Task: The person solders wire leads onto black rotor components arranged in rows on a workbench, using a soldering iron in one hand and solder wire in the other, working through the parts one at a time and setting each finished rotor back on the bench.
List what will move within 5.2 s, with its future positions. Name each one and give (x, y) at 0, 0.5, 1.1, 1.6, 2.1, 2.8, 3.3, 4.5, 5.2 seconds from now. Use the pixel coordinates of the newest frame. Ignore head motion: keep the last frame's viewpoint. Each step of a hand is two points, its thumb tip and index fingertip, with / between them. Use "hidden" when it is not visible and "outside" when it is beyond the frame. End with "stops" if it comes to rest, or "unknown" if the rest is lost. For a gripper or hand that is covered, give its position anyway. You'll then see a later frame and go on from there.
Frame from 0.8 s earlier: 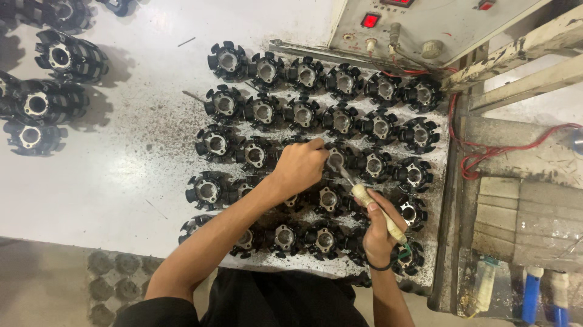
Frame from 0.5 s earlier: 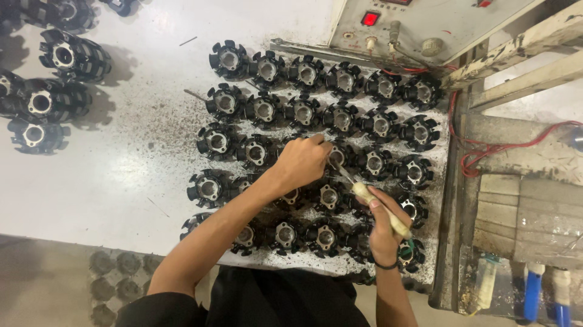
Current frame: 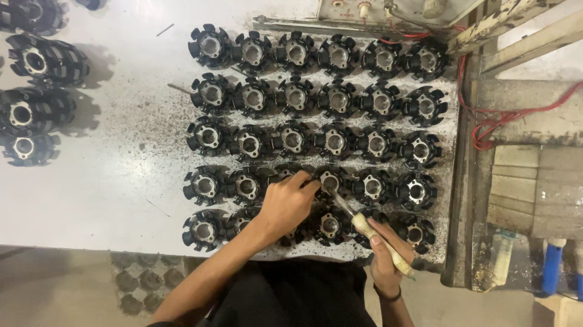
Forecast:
cream-handled soldering iron: (372, 234) (370, 230) (370, 232) (367, 234) (369, 239) (388, 236) (365, 288) stops
left hand: (310, 193)/(316, 184) (313, 197)/(316, 189) (313, 192)/(317, 186) (315, 190)/(317, 184) (307, 201)/(312, 191) (309, 192)/(311, 187) (307, 235)/(316, 225) stops
right hand: (375, 237)/(372, 220) (371, 232)/(368, 215) (370, 234)/(369, 217) (372, 238)/(372, 220) (368, 241)/(367, 224) (389, 240)/(385, 222) (365, 294)/(366, 276) (360, 292)/(360, 273) (359, 292)/(359, 276)

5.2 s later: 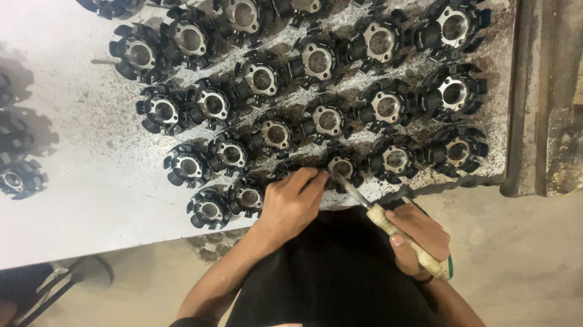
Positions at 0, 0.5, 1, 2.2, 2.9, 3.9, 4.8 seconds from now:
cream-handled soldering iron: (393, 228) (447, 220) outside outside stops
blue-handled soldering iron: outside outside outside outside (512, 221) (469, 228) (480, 227)
short piece of solder wire: hidden hidden (410, 252) (407, 223) (460, 228) hidden hidden
left hand: (319, 187)/(324, 174) (319, 188)/(321, 183) (404, 253)/(403, 248) (397, 229)/(405, 224) (447, 225)/(458, 222) (364, 168)/(376, 156) (365, 179)/(376, 164)
right hand: (392, 232)/(390, 213) (452, 229)/(446, 211) outside outside (491, 220)/(521, 216) (452, 218)/(446, 205) (448, 212)/(448, 198)

